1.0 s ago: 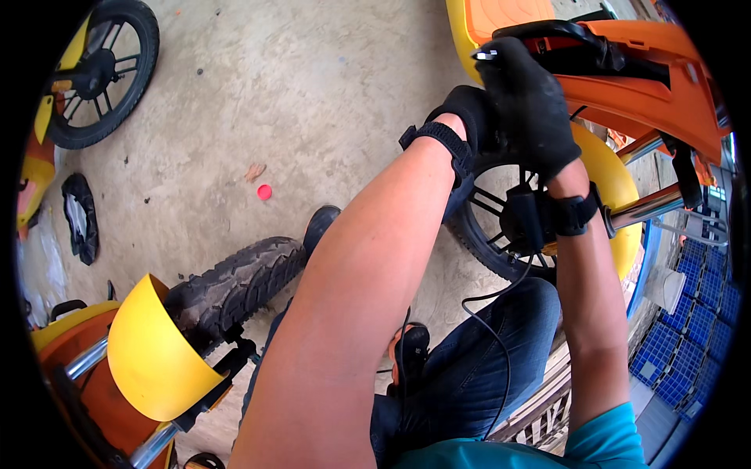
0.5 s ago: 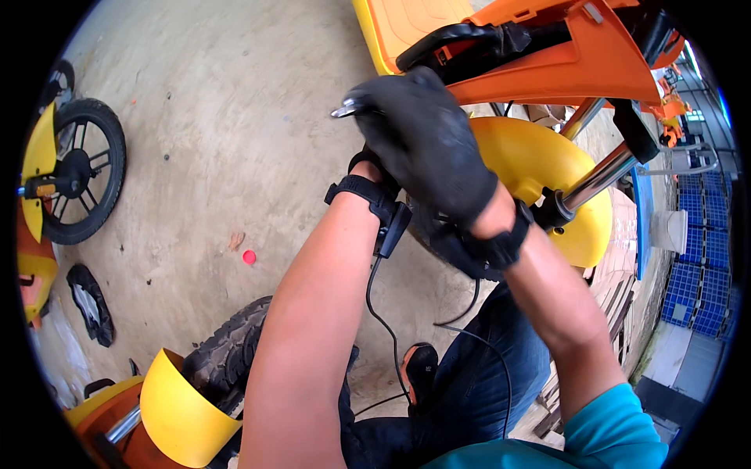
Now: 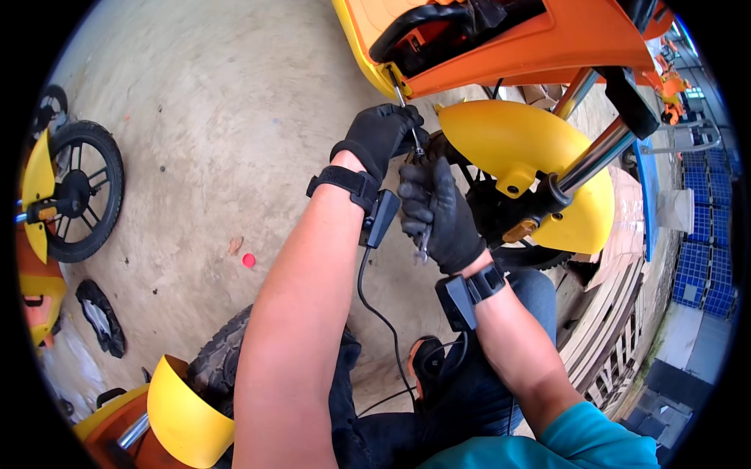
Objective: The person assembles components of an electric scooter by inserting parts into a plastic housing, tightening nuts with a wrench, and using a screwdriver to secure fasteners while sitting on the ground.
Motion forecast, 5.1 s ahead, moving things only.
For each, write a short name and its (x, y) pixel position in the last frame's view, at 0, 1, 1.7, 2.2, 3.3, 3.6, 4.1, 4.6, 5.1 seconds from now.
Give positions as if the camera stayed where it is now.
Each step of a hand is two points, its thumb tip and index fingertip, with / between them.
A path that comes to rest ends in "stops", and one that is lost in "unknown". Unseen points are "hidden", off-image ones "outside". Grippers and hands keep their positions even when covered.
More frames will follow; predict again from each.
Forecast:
silver open-end wrench: (425, 236) (414, 216) (424, 224) (422, 214) (436, 146) (446, 144) (423, 216) (441, 146) (427, 221)
left hand: (413, 115)/(419, 118) (417, 104)/(417, 109) (410, 95)/(421, 103) (408, 92)/(421, 103) (413, 95)/(418, 100) (415, 99)/(414, 106) (416, 97)/(418, 102) (421, 99)/(420, 108) (423, 100)/(420, 106)
right hand: (443, 162)/(405, 174) (427, 137)/(411, 154) (431, 144)/(410, 159) (433, 137)/(411, 149) (416, 140)/(424, 147) (423, 138)/(421, 147) (440, 135)/(416, 149) (424, 143)/(433, 146) (449, 134)/(422, 156)

